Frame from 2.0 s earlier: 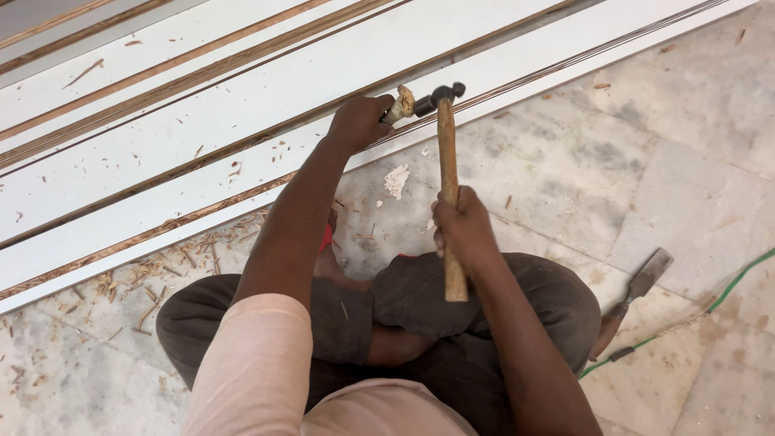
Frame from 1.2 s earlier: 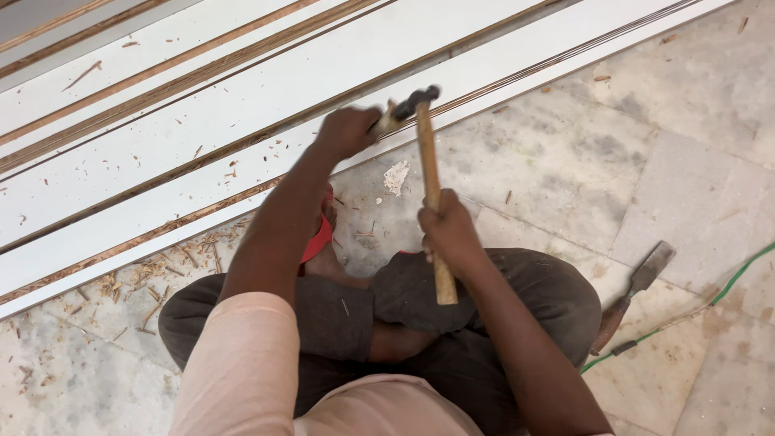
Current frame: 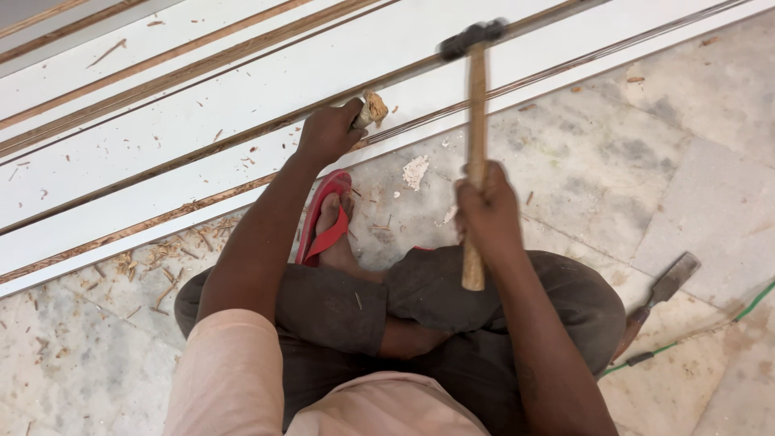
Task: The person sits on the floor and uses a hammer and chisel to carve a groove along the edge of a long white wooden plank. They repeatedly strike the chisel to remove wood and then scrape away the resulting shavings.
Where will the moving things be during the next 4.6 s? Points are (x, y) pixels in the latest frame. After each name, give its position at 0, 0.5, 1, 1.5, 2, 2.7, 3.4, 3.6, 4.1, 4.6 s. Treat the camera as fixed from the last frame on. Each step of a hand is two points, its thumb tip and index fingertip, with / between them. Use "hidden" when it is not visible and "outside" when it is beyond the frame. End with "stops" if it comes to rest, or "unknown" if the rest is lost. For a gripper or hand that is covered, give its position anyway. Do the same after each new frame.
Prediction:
ball-peen hammer with wooden handle: (477, 143) (496, 134) (466, 139) (438, 207) (407, 222) (409, 194) stops
chisel with green neck and worn pale handle: (355, 122) (366, 119) (337, 131) (248, 134) (204, 143) (188, 146) (284, 139) (281, 146) (377, 143) (381, 148)
left hand: (365, 132)/(358, 112) (379, 131)/(370, 104) (344, 144)/(335, 127) (264, 143)/(250, 128) (224, 133)/(212, 129) (205, 129)/(197, 125) (300, 145)/(301, 124) (298, 147)/(300, 116) (365, 216)/(351, 177) (349, 207)/(342, 183)
right hand: (457, 186)/(462, 177) (471, 181)/(477, 169) (448, 190)/(455, 179) (430, 218)/(434, 220) (418, 236)/(432, 221) (354, 187)/(330, 140) (317, 108)/(318, 137) (313, 127)/(320, 140) (405, 152)/(389, 132) (401, 149)/(387, 140)

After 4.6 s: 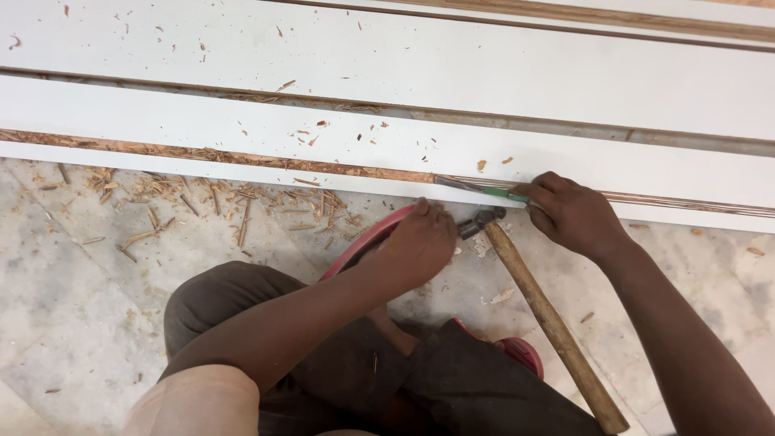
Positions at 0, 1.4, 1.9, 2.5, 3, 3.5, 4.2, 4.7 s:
chisel with green neck and worn pale handle: (505, 194) (452, 178) (486, 189) (490, 189) (488, 185) (484, 185) (474, 170) (456, 164)
left hand: (437, 245)/(441, 211) (437, 249)/(445, 211) (438, 255)/(442, 215) (437, 253)/(435, 220) (443, 253)/(438, 228) (436, 247)/(431, 228) (417, 114)/(417, 113) (413, 113)/(415, 114)
right hand: (530, 211)/(519, 189) (464, 190)/(463, 179) (488, 198)/(489, 186) (502, 200)/(506, 191) (494, 198)/(496, 187) (483, 192)/(486, 183) (481, 180)/(484, 172) (465, 176)/(469, 168)

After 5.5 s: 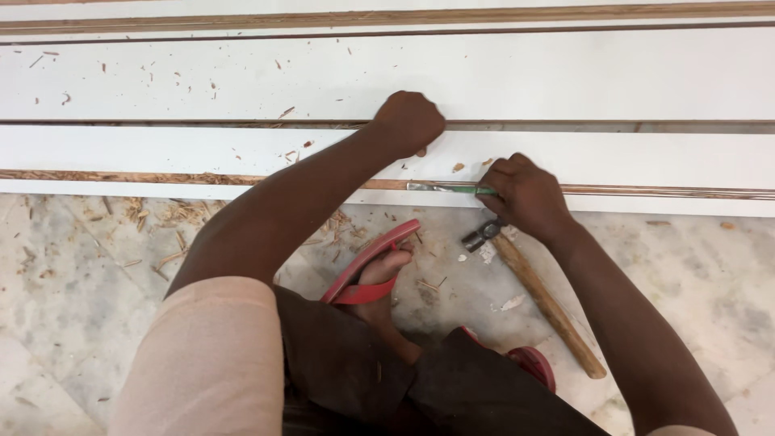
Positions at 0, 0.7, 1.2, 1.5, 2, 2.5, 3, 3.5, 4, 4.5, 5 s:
chisel with green neck and worn pale handle: (475, 189) (468, 189) (475, 192) (428, 190) (447, 192) (480, 187) (485, 187) (461, 194) (463, 191) (461, 195) (471, 198)
right hand: (487, 198)/(491, 189) (474, 198)/(479, 190) (475, 200)/(480, 193) (443, 198)/(446, 191) (454, 201)/(455, 193) (489, 201)/(491, 191) (489, 199)/(492, 191) (474, 199)/(482, 193) (474, 200)/(478, 193) (470, 204)/(476, 196) (481, 208)/(481, 194)

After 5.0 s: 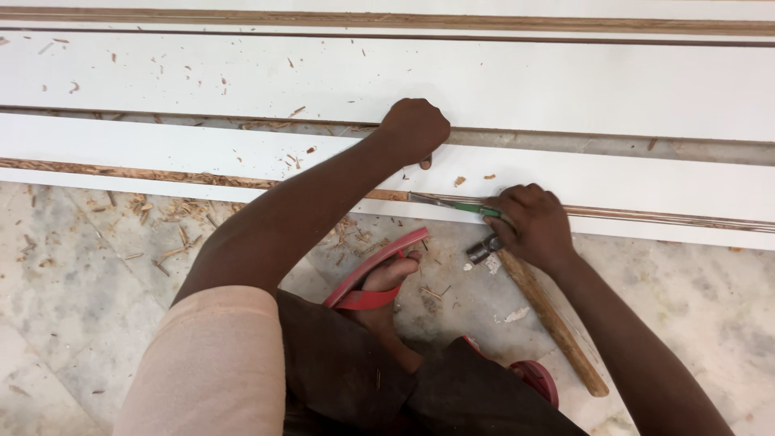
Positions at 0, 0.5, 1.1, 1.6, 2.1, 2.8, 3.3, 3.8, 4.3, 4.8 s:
ball-peen hammer with wooden handle: (542, 311) (542, 311) (542, 311) (542, 311) (542, 311) (542, 311) (542, 311) (583, 319) (634, 348) (587, 330)
chisel with green neck and worn pale handle: (480, 210) (485, 202) (424, 207) (483, 200) (469, 200) (465, 204) (477, 202) (482, 190) (474, 183) (489, 190)
left hand: (418, 156)/(414, 149) (419, 159)/(415, 149) (425, 164)/(422, 157) (420, 154)/(417, 149) (420, 156)/(416, 149) (432, 160)/(428, 154) (462, 214)/(475, 198) (483, 213)/(490, 185) (506, 193)/(504, 158) (519, 206)/(517, 186)
right hand: (489, 220)/(490, 205) (487, 210)/(499, 203) (445, 212)/(454, 204) (487, 206)/(500, 201) (473, 208)/(485, 202) (475, 210)/(485, 205) (476, 215)/(491, 194) (578, 337)/(593, 315) (624, 337)/(617, 337) (597, 307)/(579, 307)

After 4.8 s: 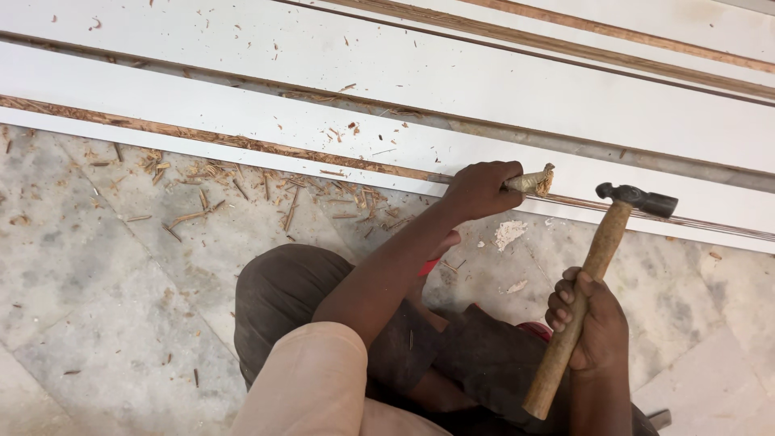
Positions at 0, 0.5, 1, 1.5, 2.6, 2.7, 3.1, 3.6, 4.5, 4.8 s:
ball-peen hammer with wooden handle: (586, 291) (592, 289) (613, 279) (689, 292) (561, 296) (588, 294) (713, 319) (644, 297) (578, 304) (570, 302)
right hand: (586, 275)/(569, 277) (587, 279)/(574, 275) (606, 298)/(588, 275) (647, 318)/(620, 306) (552, 313)/(541, 311) (572, 314)/(560, 314) (663, 339)/(650, 331) (575, 318)/(568, 319) (559, 320)/(551, 322) (560, 319)/(553, 323)

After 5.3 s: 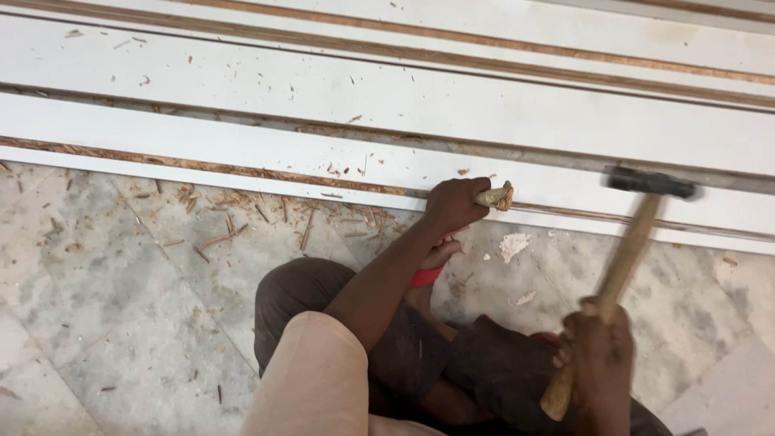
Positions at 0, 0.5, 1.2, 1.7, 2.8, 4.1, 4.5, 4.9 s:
ball-peen hammer with wooden handle: (612, 285) (613, 278) (604, 283) (594, 277) (566, 282) (618, 276) (583, 278) (536, 282)
right hand: (585, 310)/(576, 308) (568, 303)/(562, 306) (584, 306)/(574, 305) (555, 304)/(549, 306) (542, 310)/(543, 309) (574, 308)/(569, 309) (542, 309)/(541, 310) (511, 303)/(510, 309)

